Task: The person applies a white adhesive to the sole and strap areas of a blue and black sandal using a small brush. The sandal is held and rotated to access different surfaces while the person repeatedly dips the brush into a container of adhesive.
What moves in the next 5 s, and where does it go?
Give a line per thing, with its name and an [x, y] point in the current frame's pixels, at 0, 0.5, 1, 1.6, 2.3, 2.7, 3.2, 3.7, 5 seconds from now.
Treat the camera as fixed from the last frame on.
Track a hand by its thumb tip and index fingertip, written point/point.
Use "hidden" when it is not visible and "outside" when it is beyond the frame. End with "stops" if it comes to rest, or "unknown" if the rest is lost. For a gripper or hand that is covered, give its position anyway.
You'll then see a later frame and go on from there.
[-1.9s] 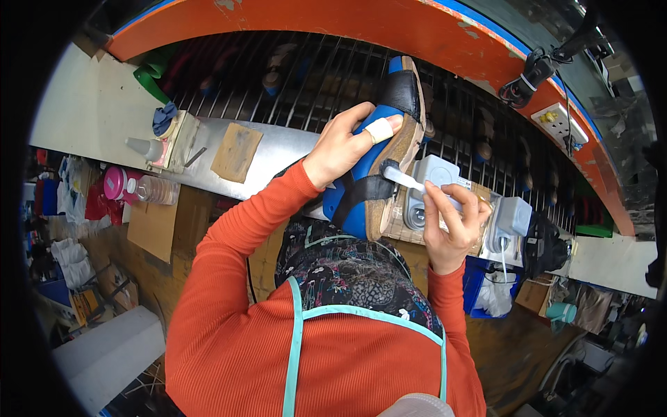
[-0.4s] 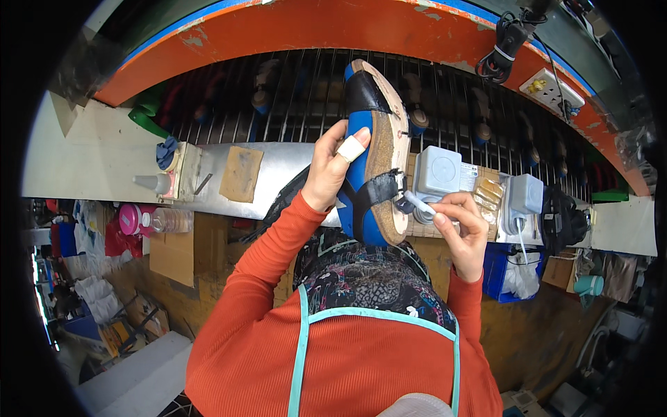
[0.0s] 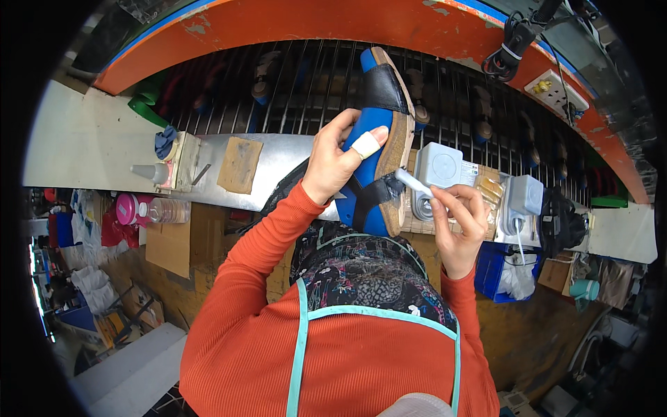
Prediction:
blue and black sandal on a shoe last: [379, 146] [382, 147] [384, 153] [365, 154] [364, 148] [368, 148] [378, 165] [368, 160] [371, 203]
small white brush: [416, 185] [414, 187] [428, 186] [414, 209] [409, 194] [415, 194] [420, 194] [412, 183] [396, 200]
left hand: [382, 132]/[374, 123] [387, 135]/[375, 123] [388, 133]/[384, 127] [368, 138]/[361, 131] [369, 133]/[359, 124] [362, 117]/[368, 118] [371, 124]/[391, 131] [360, 122]/[378, 127] [381, 197]/[400, 180]
right hand: [432, 203]/[435, 190] [433, 200]/[433, 189] [440, 198]/[439, 188] [430, 220]/[428, 210] [423, 206]/[426, 194] [426, 206]/[428, 194] [435, 197]/[434, 185] [429, 192]/[428, 180] [416, 192]/[413, 181]

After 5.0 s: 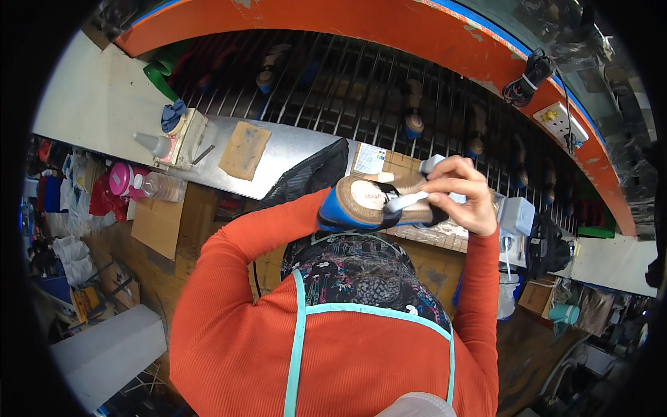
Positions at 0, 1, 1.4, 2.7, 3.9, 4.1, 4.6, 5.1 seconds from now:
blue and black sandal on a shoe last: [380, 202] [380, 145] [361, 141] [356, 137] [336, 96] [335, 97] [324, 79] [324, 79]
small white brush: [407, 200] [413, 187] [401, 182] [428, 123] [421, 120] [427, 122] [449, 128] [450, 236]
blue and black sandal on a shoe last: [414, 109] hidden hidden hidden [413, 122] [411, 116] [418, 139] [392, 182]
left hand: [392, 196]/[409, 184] [384, 142]/[384, 138] [381, 138]/[374, 132] [366, 127]/[383, 132] [330, 106]/[337, 109] [324, 109]/[329, 112] [381, 111]/[386, 128] [389, 192]/[400, 162]
right hand: [427, 195]/[425, 185] [425, 201]/[429, 189] [419, 196]/[420, 183] [439, 139]/[439, 130] [407, 127]/[420, 130] [401, 125]/[418, 119] [433, 134]/[439, 132] [452, 246]/[450, 248]

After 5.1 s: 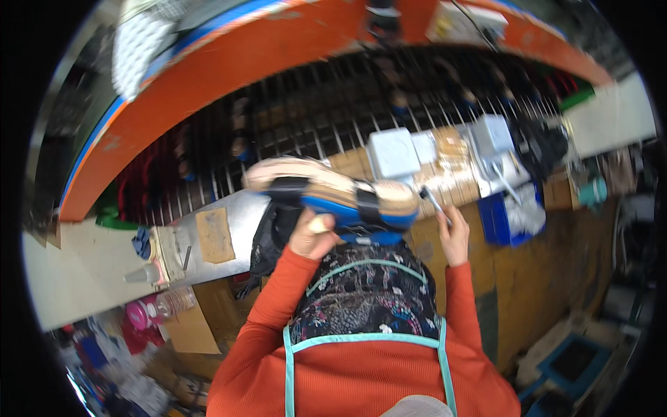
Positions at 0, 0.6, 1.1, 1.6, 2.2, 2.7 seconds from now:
small white brush: [434, 202] [413, 199] [419, 217] [401, 185] [405, 132] [398, 153]
blue and black sandal on a shoe last: [336, 198] [230, 215] [297, 217] [359, 200] stops
left hand: [328, 219]/[332, 175] [242, 267]/[204, 193] [264, 176]/[273, 151] [345, 175]/[338, 157] [350, 191]/[352, 179] [345, 191]/[351, 176]
right hand: [441, 212]/[440, 214] [417, 201]/[419, 201] [421, 211]/[418, 214] [416, 201]/[420, 186] [423, 153]/[428, 139] [423, 167]/[424, 153]

